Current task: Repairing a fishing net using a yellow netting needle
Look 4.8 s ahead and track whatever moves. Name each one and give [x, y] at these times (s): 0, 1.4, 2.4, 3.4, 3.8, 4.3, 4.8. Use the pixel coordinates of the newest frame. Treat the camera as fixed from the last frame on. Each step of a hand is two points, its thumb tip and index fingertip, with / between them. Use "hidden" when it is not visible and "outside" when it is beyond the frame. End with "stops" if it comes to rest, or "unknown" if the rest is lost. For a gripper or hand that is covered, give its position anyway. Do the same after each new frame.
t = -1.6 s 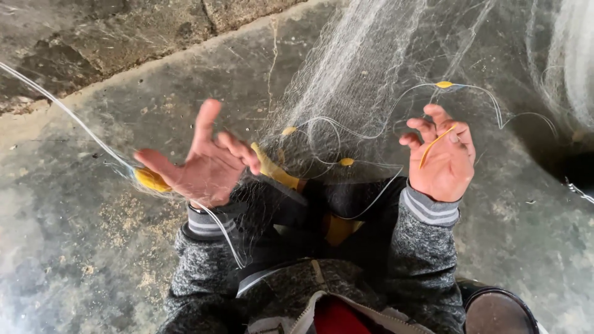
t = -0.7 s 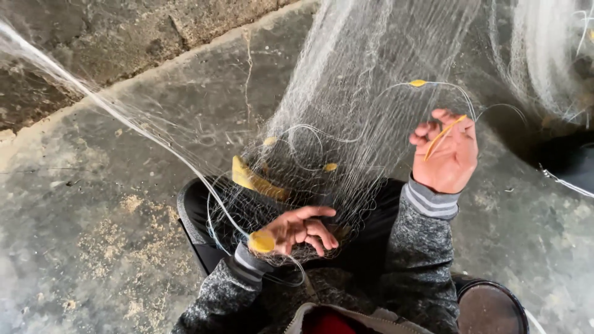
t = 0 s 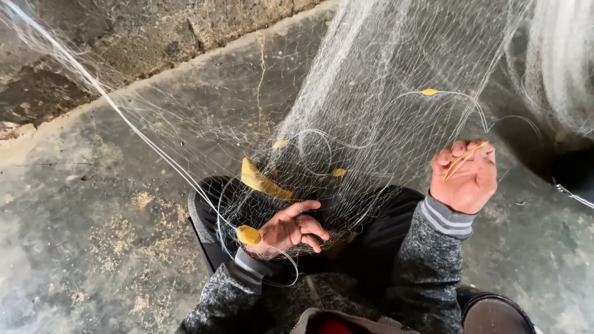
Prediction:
yellow netting needle: [463, 158] [419, 160] [323, 158] [415, 174] [424, 175] [428, 176] [440, 163]
white fishing net with yellow floats: [357, 130] [339, 127] [315, 118] [336, 138] stops
left hand: [248, 233]/[320, 205] [279, 243]/[310, 202] outside outside outside outside outside/[33, 63]
right hand: [481, 150]/[473, 151] [430, 148]/[428, 144] [302, 161]/[302, 161] [407, 163]/[405, 162] [420, 160]/[413, 160] [422, 161]/[417, 160] [427, 147]/[426, 148]

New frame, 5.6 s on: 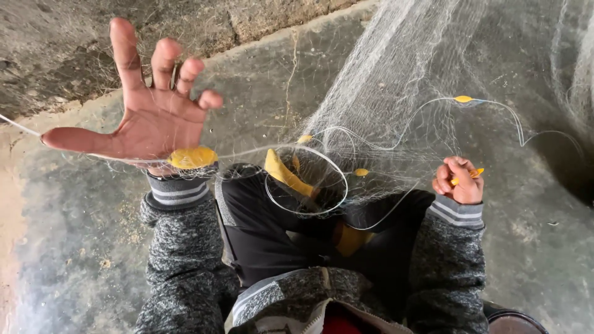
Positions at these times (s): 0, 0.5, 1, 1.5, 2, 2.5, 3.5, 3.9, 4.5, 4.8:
yellow netting needle: [467, 177] [467, 179] [490, 188] [384, 170] [344, 143] [362, 178] [352, 195] [354, 198] [356, 197] [348, 206]
white fishing net with yellow floats: [369, 125] [365, 125] [365, 116] [376, 109] [378, 102] [378, 98] [380, 101] [379, 98] [379, 96] [380, 88]
left hand: [47, 142]/[121, 28] [52, 139]/[136, 32] [75, 138]/[162, 42] [86, 136]/[172, 48] [133, 140]/[197, 85] [126, 132]/[168, 96] [155, 126]/[195, 93] [161, 129]/[203, 95] [209, 124]/[210, 115] [231, 141]/[236, 134]
right hand: [451, 160]/[447, 163] [452, 162]/[447, 163] [488, 163]/[483, 166] [377, 149]/[367, 142] [318, 140]/[311, 128] [337, 169]/[341, 147] [330, 186]/[332, 167] [331, 188]/[333, 169] [334, 188]/[336, 170] [324, 197]/[322, 176]

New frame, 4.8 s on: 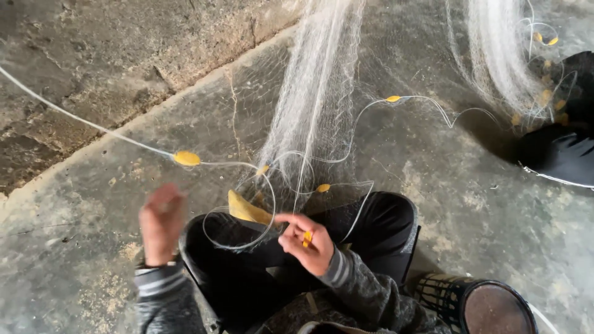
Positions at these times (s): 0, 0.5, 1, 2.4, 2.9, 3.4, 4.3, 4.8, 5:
yellow netting needle: [307, 239] [280, 266] [323, 282] [351, 189] [365, 172] [394, 197] [415, 192] [412, 192] [408, 192]
white fishing net with yellow floats: [306, 122] [303, 126] [304, 133] [311, 147] [305, 143] [316, 146] [327, 143] stops
left hand: [179, 201]/[183, 192] [268, 156]/[271, 143] [193, 175]/[193, 171] [155, 196]/[260, 198] [124, 212]/[229, 192] [104, 205]/[205, 181] [81, 189]/[157, 165] [79, 182]/[153, 162] [75, 187]/[151, 164]
right hand: [281, 238]/[276, 216] [249, 274]/[238, 248] [292, 292]/[275, 266] [352, 169]/[332, 152] [365, 152]/[336, 147] [402, 173]/[383, 180] [425, 169]/[408, 183] [422, 170]/[404, 182] [418, 170]/[402, 181]

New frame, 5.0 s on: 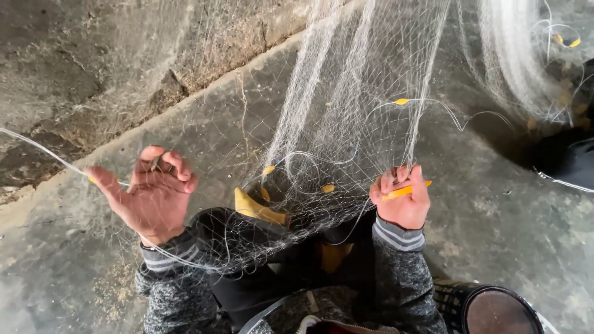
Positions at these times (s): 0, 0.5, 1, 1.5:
white fishing net with yellow floats: [325, 137] [315, 145] [310, 152] [304, 156]
left hand: [92, 175]/[159, 155] [131, 198]/[212, 158] [117, 208]/[212, 159] [105, 212]/[203, 150]

